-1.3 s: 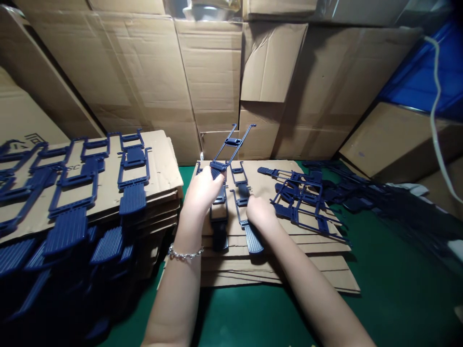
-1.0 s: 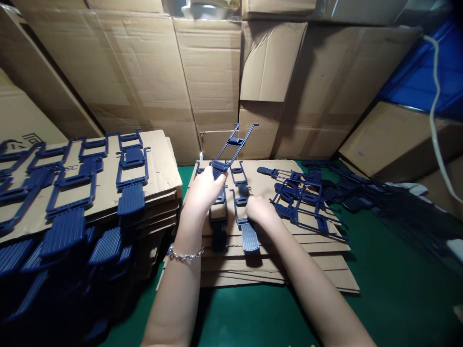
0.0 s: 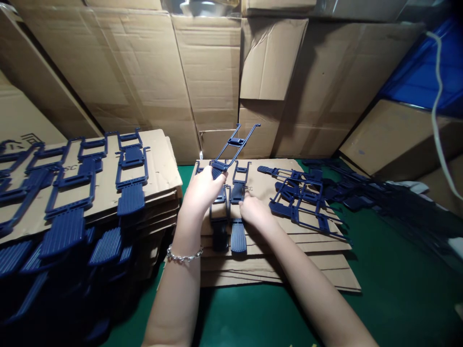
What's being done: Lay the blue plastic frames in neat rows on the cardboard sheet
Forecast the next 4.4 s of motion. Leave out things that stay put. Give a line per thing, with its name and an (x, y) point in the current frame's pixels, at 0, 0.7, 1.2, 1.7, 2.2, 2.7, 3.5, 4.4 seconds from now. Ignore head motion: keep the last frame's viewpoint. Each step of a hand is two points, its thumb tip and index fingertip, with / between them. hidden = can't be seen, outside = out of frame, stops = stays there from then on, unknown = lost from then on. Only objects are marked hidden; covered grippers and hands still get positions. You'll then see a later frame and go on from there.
blue plastic frame: (229, 156) (232, 160) (248, 179) (246, 185) (259, 172) (262, 160) (267, 184) (267, 184)
blue plastic frame: (284, 174) (284, 174) (285, 174) (289, 173) (294, 171) stops
blue plastic frame: (305, 217) (305, 217) (309, 216) (320, 217) (332, 218) (346, 219) stops
left hand: (226, 173)/(221, 176) (227, 176)/(223, 177) (238, 193)/(233, 195) (237, 197)/(232, 202) (248, 193)/(243, 191) (263, 183)/(257, 196) (252, 212)/(246, 195) (248, 208)/(241, 191)
right hand: (242, 202)/(245, 196) (239, 192)/(245, 180) (276, 191)/(273, 185) unknown

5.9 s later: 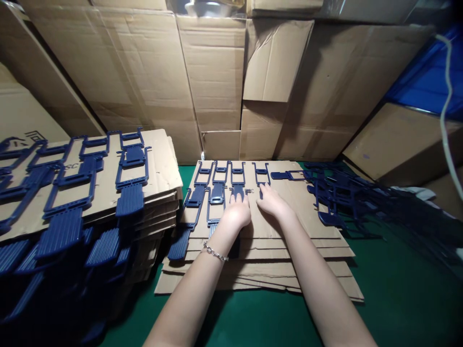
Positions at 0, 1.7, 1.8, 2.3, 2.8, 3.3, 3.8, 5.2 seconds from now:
blue plastic frame: hidden hidden (339, 193) (337, 179) (299, 187) (276, 188) (269, 210) (265, 215)
left hand: (247, 213)/(245, 195) (255, 199)/(256, 193) (257, 198)/(258, 193) (263, 199)/(265, 193) (258, 181)/(263, 171) (269, 211)/(264, 205) (250, 216)/(251, 201) (258, 206)/(255, 194)

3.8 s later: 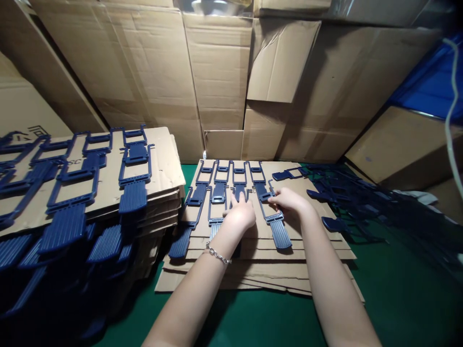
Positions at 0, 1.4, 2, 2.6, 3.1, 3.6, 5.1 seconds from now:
pair of blue plastic frames: (334, 200) (335, 198) (334, 198) (342, 187) (353, 186) (358, 164) (239, 170)
left hand: (252, 216)/(252, 201) (260, 206)/(257, 195) (262, 209)/(260, 198) (266, 202)/(268, 197) (266, 203)/(269, 199) (270, 200)/(276, 183) (249, 166)/(243, 177)
right hand: (270, 202)/(271, 203) (324, 195)/(321, 192) (326, 198)/(329, 198) (340, 182)/(339, 188) (350, 183)/(351, 190) (362, 156)/(358, 170) (276, 177)/(277, 187)

